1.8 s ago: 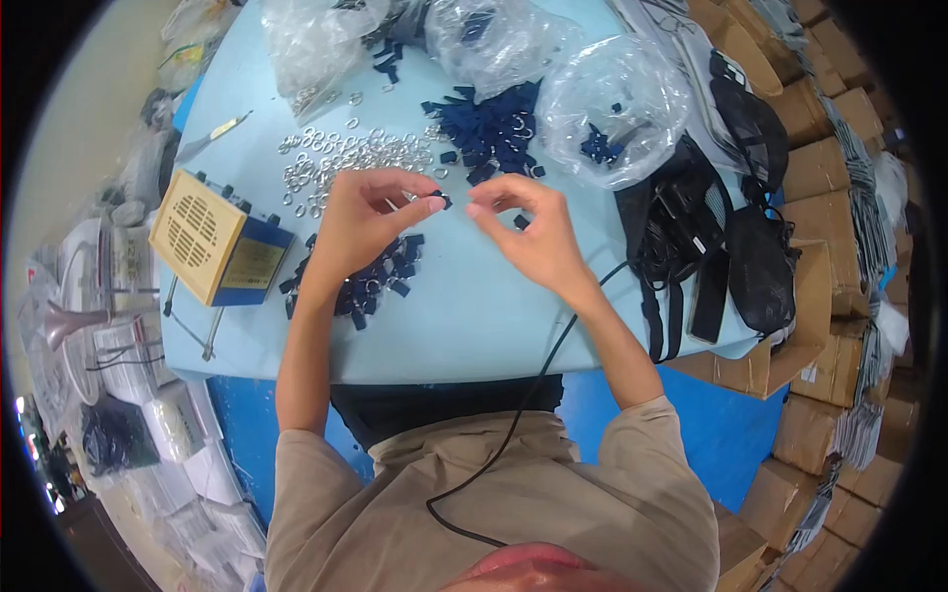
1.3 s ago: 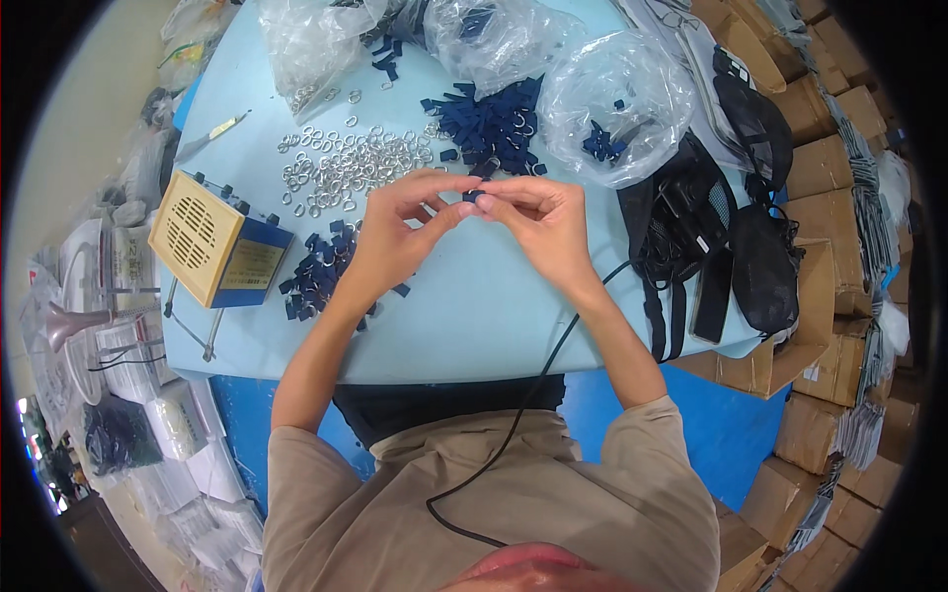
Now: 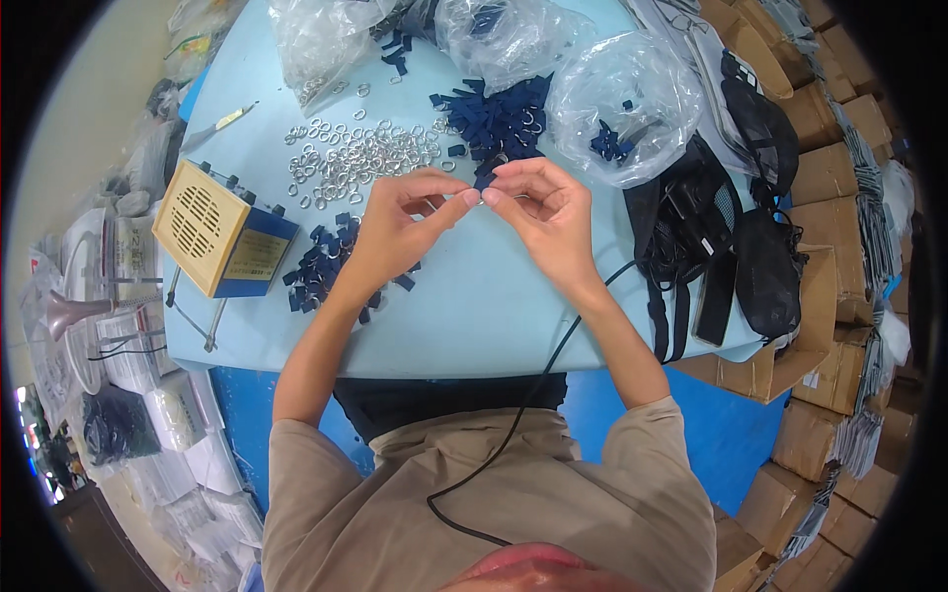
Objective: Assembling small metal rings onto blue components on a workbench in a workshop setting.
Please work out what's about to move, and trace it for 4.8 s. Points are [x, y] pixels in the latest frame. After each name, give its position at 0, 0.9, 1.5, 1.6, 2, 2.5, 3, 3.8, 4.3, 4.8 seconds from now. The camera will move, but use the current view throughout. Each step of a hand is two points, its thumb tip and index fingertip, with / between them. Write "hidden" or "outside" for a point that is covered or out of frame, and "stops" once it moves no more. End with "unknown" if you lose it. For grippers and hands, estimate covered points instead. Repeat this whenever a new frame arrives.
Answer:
blue fabric tab with metal ring: hidden hidden hidden hidden hidden hidden hidden [491, 167] [488, 189] [485, 186]
left hand: [471, 200]/[473, 195] [470, 206]/[478, 204] [470, 201]/[473, 193] [471, 202]/[477, 196] [473, 200]/[479, 191] [467, 197]/[477, 197] [464, 201]/[467, 198] [459, 186]/[461, 176] [474, 198]/[478, 187] [474, 200]/[474, 195]

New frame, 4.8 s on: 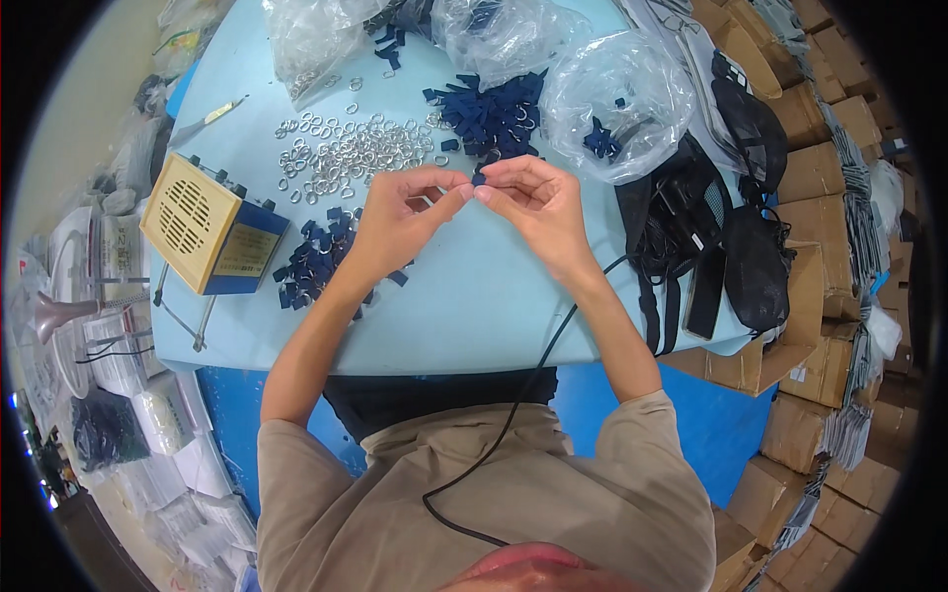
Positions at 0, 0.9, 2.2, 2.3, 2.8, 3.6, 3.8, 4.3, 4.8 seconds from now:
blue fabric tab with metal ring: [478, 181] [531, 208] hidden hidden hidden hidden hidden [554, 206] [556, 209]
left hand: [468, 195]/[467, 190] [422, 202]/[419, 194] [469, 196]/[472, 194] [467, 195]/[470, 193] [464, 192]/[469, 192] [462, 192]/[470, 188] [464, 190]/[472, 189] [464, 186]/[470, 187] [466, 196]/[470, 196]
right hand: [479, 193]/[485, 172] [528, 213]/[520, 192] [480, 197]/[489, 179] [480, 196]/[489, 178] [482, 195]/[486, 175] [485, 192]/[475, 185] [488, 191]/[479, 183] [600, 135]/[614, 120] [554, 213]/[550, 196]

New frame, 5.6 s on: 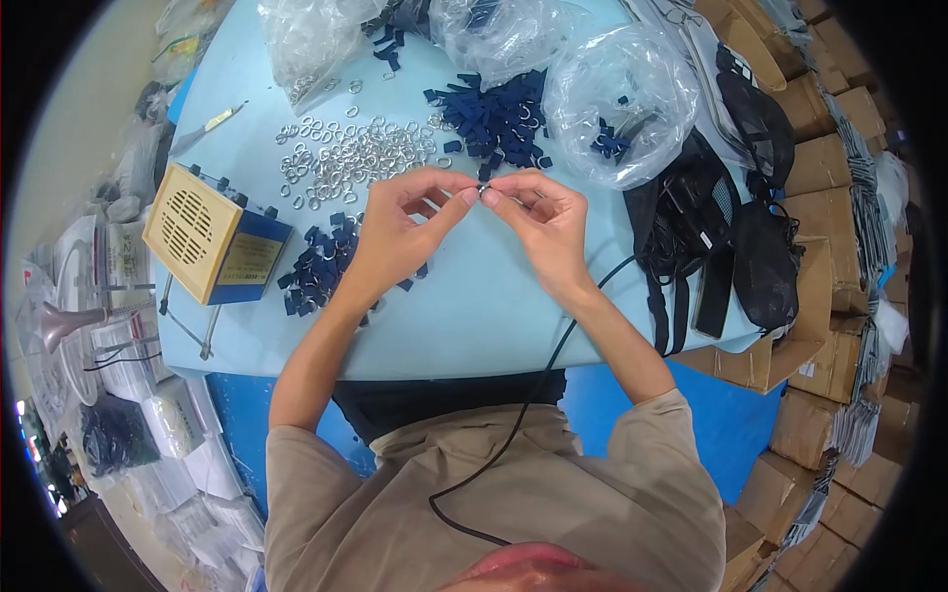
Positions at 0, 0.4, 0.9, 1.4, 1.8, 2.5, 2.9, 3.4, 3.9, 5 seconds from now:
blue fabric tab with metal ring: [548, 228] [548, 228] [548, 228] [548, 228] [548, 228] [548, 228] [548, 228] [547, 220] [493, 192] [493, 191]
left hand: [470, 198]/[474, 188] [473, 207]/[471, 195] [473, 195]/[472, 193] [475, 201]/[475, 198] [469, 206]/[473, 204] [457, 195]/[462, 195] [460, 180]/[460, 181] [467, 200]/[463, 196] [483, 203]/[482, 193] [460, 187]/[460, 181]
right hand: [490, 199]/[490, 185] [485, 205]/[489, 198] [484, 205]/[488, 194] [493, 202]/[494, 186] [492, 210]/[488, 194] [582, 151]/[592, 144] [513, 199]/[512, 179] [522, 225]/[518, 218] [496, 190]/[500, 176] [495, 198]/[502, 181]

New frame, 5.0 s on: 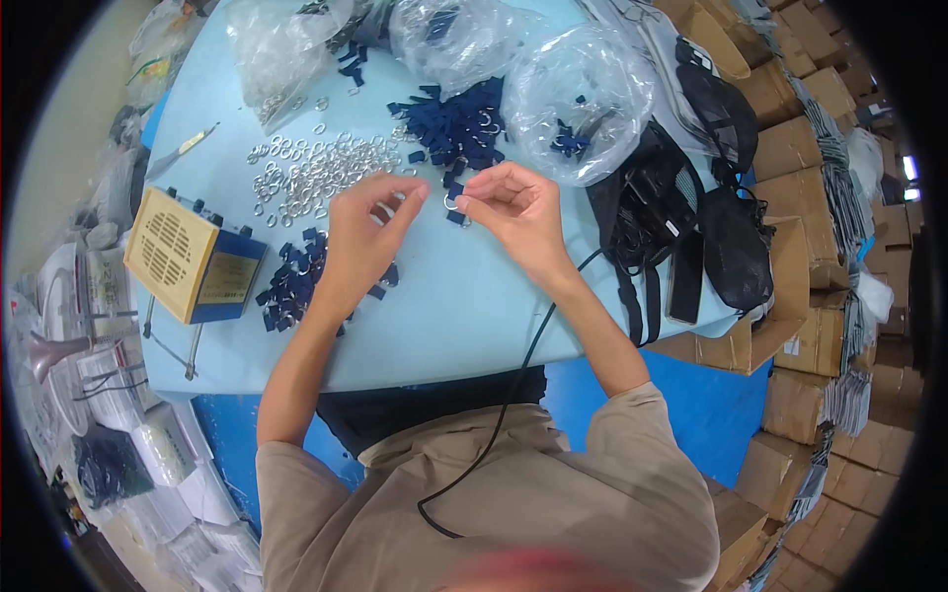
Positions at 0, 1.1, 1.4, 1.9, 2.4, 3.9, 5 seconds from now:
blue fabric tab with metal ring: [456, 218] [447, 203] [443, 209] [450, 200] [410, 241] hidden hidden
left hand: [427, 194]/[428, 189] [440, 207]/[441, 202] [438, 201]/[439, 202] [440, 207]/[442, 201] [400, 235]/[402, 230] [433, 202]/[428, 190] [436, 203]/[441, 207]
right hand: [462, 203]/[468, 186] [453, 215]/[454, 204] [453, 214]/[457, 206] [459, 205]/[468, 199] [466, 197]/[474, 182] [452, 203]/[446, 193] [454, 203]/[466, 183]

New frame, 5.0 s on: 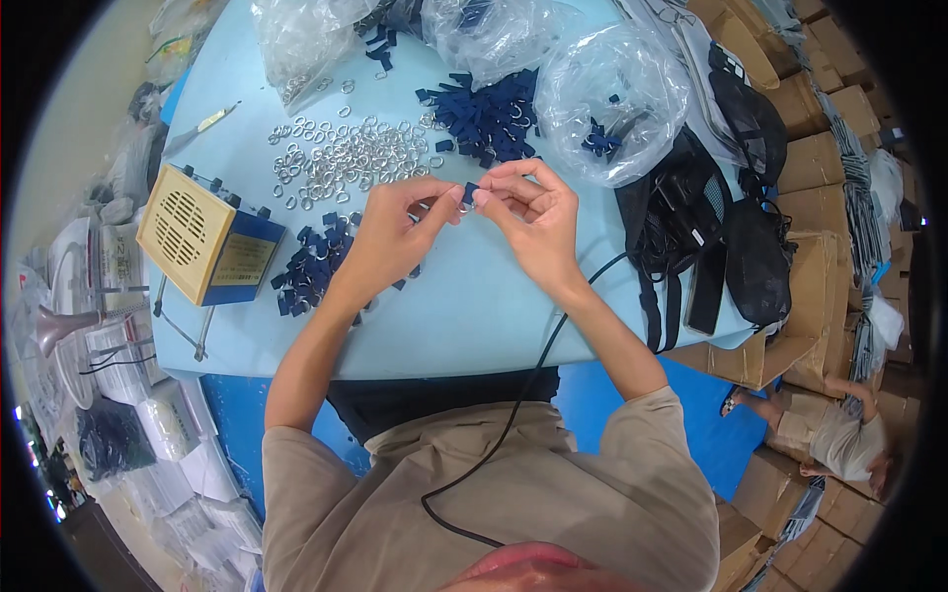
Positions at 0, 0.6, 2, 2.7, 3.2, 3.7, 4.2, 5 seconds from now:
blue fabric tab with metal ring: hidden hidden [529, 162] [479, 202] [476, 190] [443, 241] hidden hidden
left hand: [459, 195]/[463, 200] [460, 193]/[462, 189] [455, 188]/[455, 184] [467, 208]/[472, 193] [464, 198]/[465, 191] [432, 229]/[431, 222] [448, 193]/[453, 180] [450, 194]/[457, 186]
right hand: [477, 196]/[490, 177] [476, 200]/[489, 168] [510, 180]/[510, 162] [490, 197]/[492, 160] [483, 194]/[489, 177] [495, 184]/[507, 163] [511, 189]/[510, 169] [537, 183]/[536, 167]

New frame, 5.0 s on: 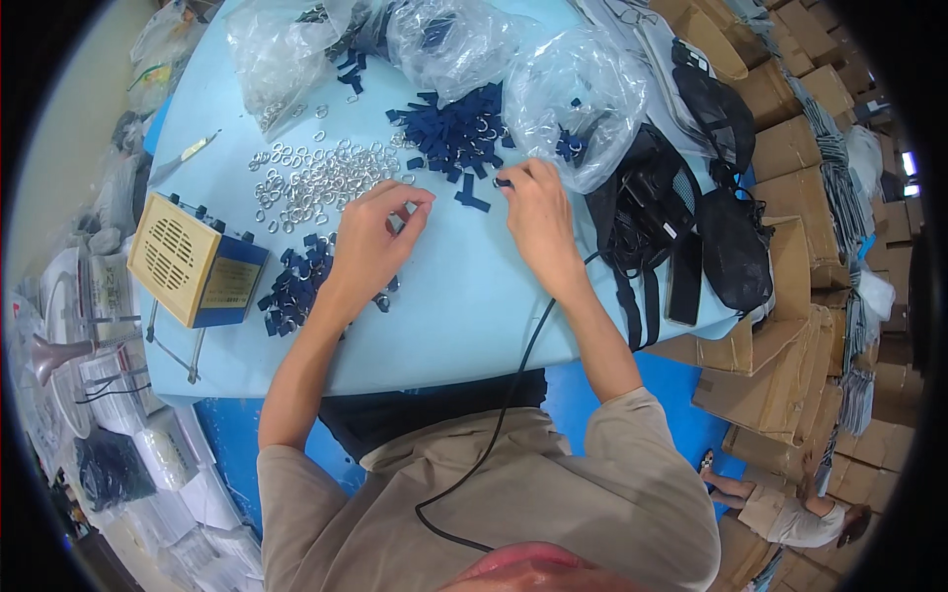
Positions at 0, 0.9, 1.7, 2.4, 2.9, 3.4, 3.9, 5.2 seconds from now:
blue fabric tab with metal ring: [502, 182] [443, 210] [445, 206] [402, 237] hidden hidden hidden hidden
left hand: [424, 209]/[429, 201] [436, 210]/[440, 207] [437, 213]/[438, 207] [403, 241]/[399, 233] [408, 205]/[406, 202] [441, 218]/[440, 210] [433, 209]/[435, 209] [426, 203]/[425, 204]
right hand: [508, 192]/[506, 177] [452, 220]/[453, 210] [454, 212]/[463, 204] [461, 201]/[466, 184] [470, 191]/[463, 182] [454, 198]/[461, 188] [445, 214]/[450, 199] [560, 137]/[577, 124]

